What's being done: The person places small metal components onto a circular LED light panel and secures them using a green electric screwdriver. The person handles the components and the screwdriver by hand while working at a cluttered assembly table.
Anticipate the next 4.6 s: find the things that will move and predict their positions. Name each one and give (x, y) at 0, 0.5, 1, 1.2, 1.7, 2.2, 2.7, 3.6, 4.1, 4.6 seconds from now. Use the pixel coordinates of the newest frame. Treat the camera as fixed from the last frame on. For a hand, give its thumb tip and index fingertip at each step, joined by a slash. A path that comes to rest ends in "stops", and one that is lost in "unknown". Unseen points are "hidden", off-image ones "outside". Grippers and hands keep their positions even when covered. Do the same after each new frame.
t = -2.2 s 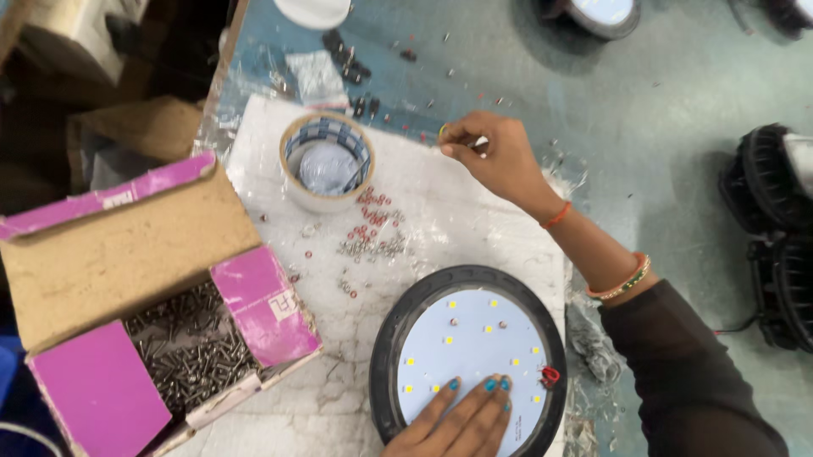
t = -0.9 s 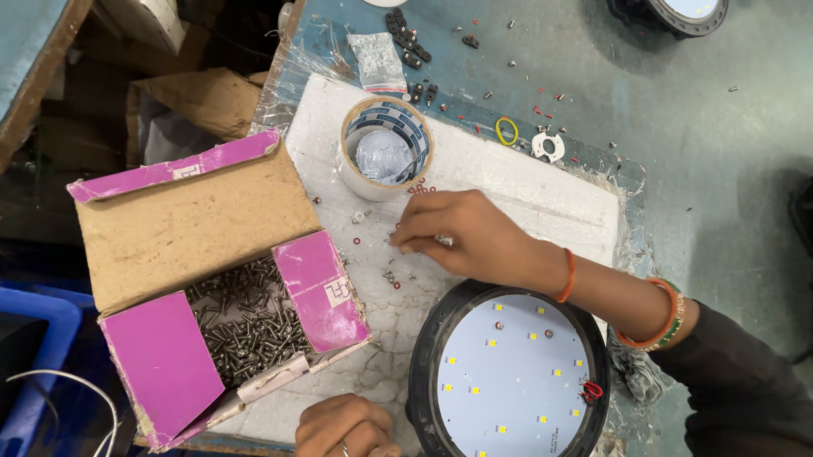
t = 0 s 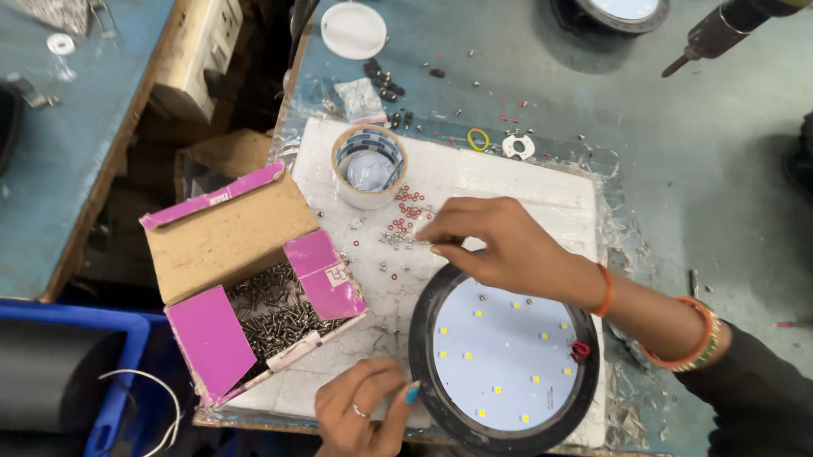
small silver screw: (420, 240) (575, 307) (600, 332) (584, 371) (513, 378) (513, 376) (521, 381) (516, 398) (494, 403) (462, 342)
small red washer: hidden hidden hidden (495, 361) (510, 378) (513, 380) (517, 378) (510, 392) (491, 398) (462, 343)
left hand: (405, 379)/(397, 376) (406, 289)/(405, 283) (412, 291)/(417, 289) (478, 371)/(491, 358) (501, 385)/(508, 370) (496, 394)/(507, 372) (499, 404)/(509, 376) (499, 398)/(500, 387) (480, 405)/(489, 397) (448, 394)/(445, 361)
right hand: (436, 254)/(420, 238) (584, 321)/(575, 304) (616, 339)/(599, 324) (603, 366)/(590, 356) (522, 387)/(520, 375) (520, 381)/(523, 370) (531, 385)/(532, 376) (526, 405)/(535, 399) (505, 411)/(510, 404) (471, 349)/(471, 334)

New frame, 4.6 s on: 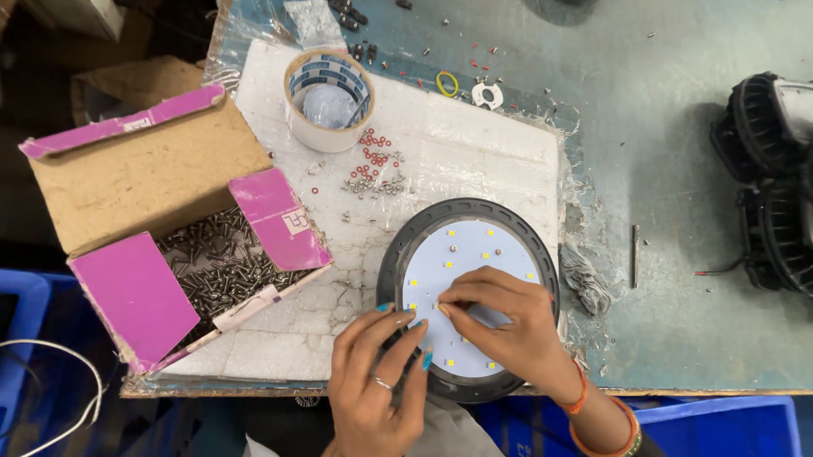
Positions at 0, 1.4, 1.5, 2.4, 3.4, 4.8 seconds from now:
left hand: (424, 356)/(423, 324) (441, 388)/(430, 339) stops
right hand: (448, 310)/(448, 296) (457, 299)/(426, 290) (448, 299)/(431, 290) (453, 307)/(431, 289) (445, 303)/(435, 291) (362, 191)/(358, 183)

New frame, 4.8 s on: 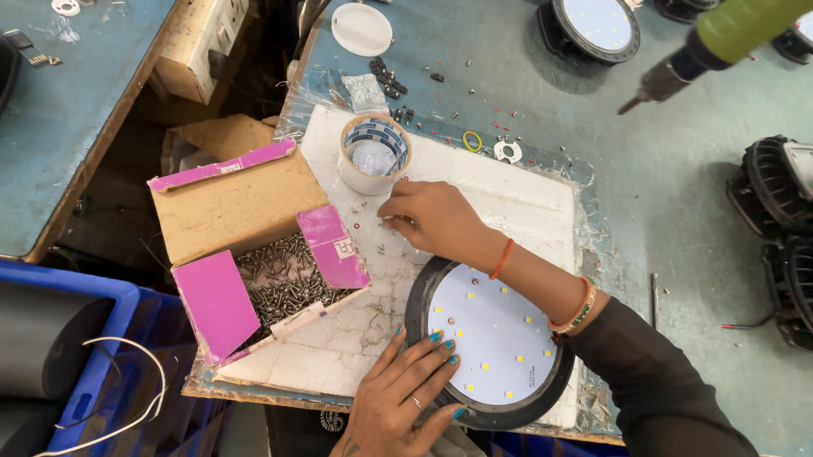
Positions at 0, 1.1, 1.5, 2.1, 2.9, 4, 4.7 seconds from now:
small silver screw: (382, 220) (562, 258) (593, 284) (609, 294) (608, 311) (506, 363) (533, 390)
small red washer: hidden hidden hidden hidden (449, 212) (507, 362) (531, 390)
left hand: (458, 408)/(452, 364) (413, 210)/(418, 209) (405, 203)/(408, 203) (398, 199)/(398, 203) (445, 219)/(437, 209) (492, 362)/(483, 350) (515, 406)/(498, 367)
right hand: (392, 225)/(389, 219) (570, 263)/(564, 250) (602, 289)/(595, 281) (617, 303)/(609, 293) (614, 318)/(613, 304) (513, 369)/(520, 356) (540, 393)/(541, 380)

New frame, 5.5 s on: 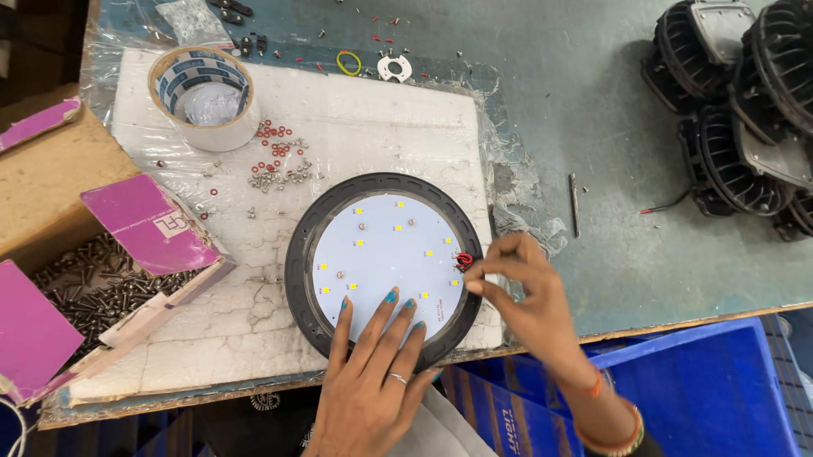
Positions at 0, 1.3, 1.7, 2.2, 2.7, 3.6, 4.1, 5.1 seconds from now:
small silver screw: (466, 281) (425, 301) (424, 305) (422, 306) (424, 309) (424, 306) (422, 303) (418, 302)
small red washer: (466, 282) (425, 302) (424, 306) (424, 308) (424, 310) hidden hidden hidden
left hand: (435, 373)/(418, 332) (402, 360)/(410, 329) stops
right hand: (470, 288)/(470, 273) (432, 313)/(428, 297) (435, 308)/(430, 300) (436, 312)/(424, 307) (429, 312)/(435, 307) (452, 319)/(428, 304) (455, 321)/(424, 297) (438, 317)/(421, 305)

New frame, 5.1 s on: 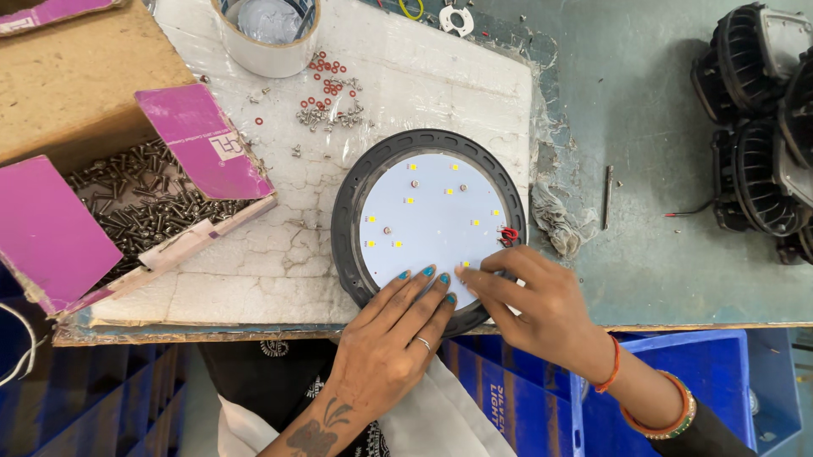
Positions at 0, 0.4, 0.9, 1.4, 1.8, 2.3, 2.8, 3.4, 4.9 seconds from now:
small silver screw: (460, 273) (479, 290) (480, 286) (475, 299) (473, 302) (476, 329) (486, 376) (487, 395) (469, 274)
small red washer: hidden (477, 296) (472, 301) hidden hidden hidden (465, 378) (470, 386) hidden
left hand: (434, 326)/(446, 300) (443, 342)/(445, 301) (438, 351)/(439, 303) (442, 354)/(439, 298) (439, 357)/(435, 301) (451, 363)/(453, 326) (474, 386)/(473, 377) (480, 396)/(491, 390) (459, 341)/(449, 300)
right hand: (478, 291)/(466, 277) (484, 292)/(486, 279) (486, 290)/(488, 277) (477, 298)/(483, 290) (475, 300)/(479, 291) (485, 327)/(487, 319) (486, 384)/(502, 376) (484, 391)/(499, 380) (477, 286)/(476, 276)

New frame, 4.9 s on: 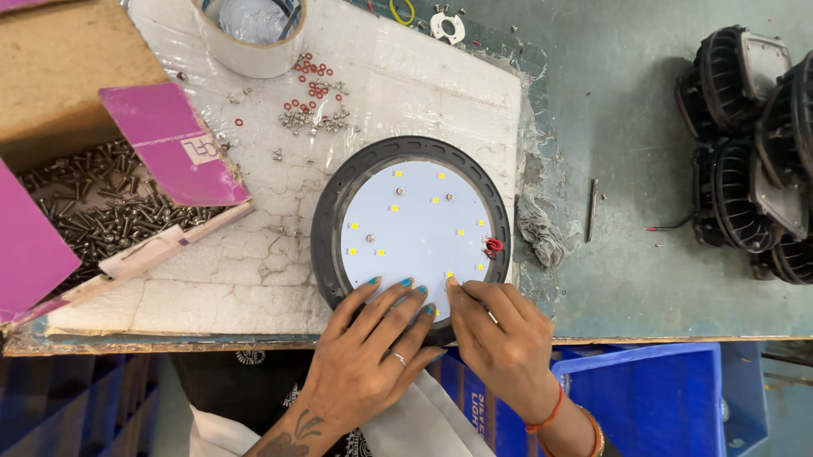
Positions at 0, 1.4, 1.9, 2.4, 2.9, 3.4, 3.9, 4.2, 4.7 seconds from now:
left hand: (437, 352)/(427, 311) (430, 350)/(425, 311) (431, 350)/(425, 311) (428, 350)/(426, 312) (432, 347)/(428, 312) (434, 348)/(432, 308) (414, 364)/(411, 331) (329, 329)/(329, 302) (298, 264)/(302, 240)
right hand: (455, 297)/(454, 288) (465, 300)/(454, 286) (462, 298)/(453, 287) (453, 299)/(456, 284) (464, 296)/(455, 286) (516, 247)/(515, 222) (354, 113)/(346, 112) (328, 123)/(320, 118) (379, 116)/(380, 108)

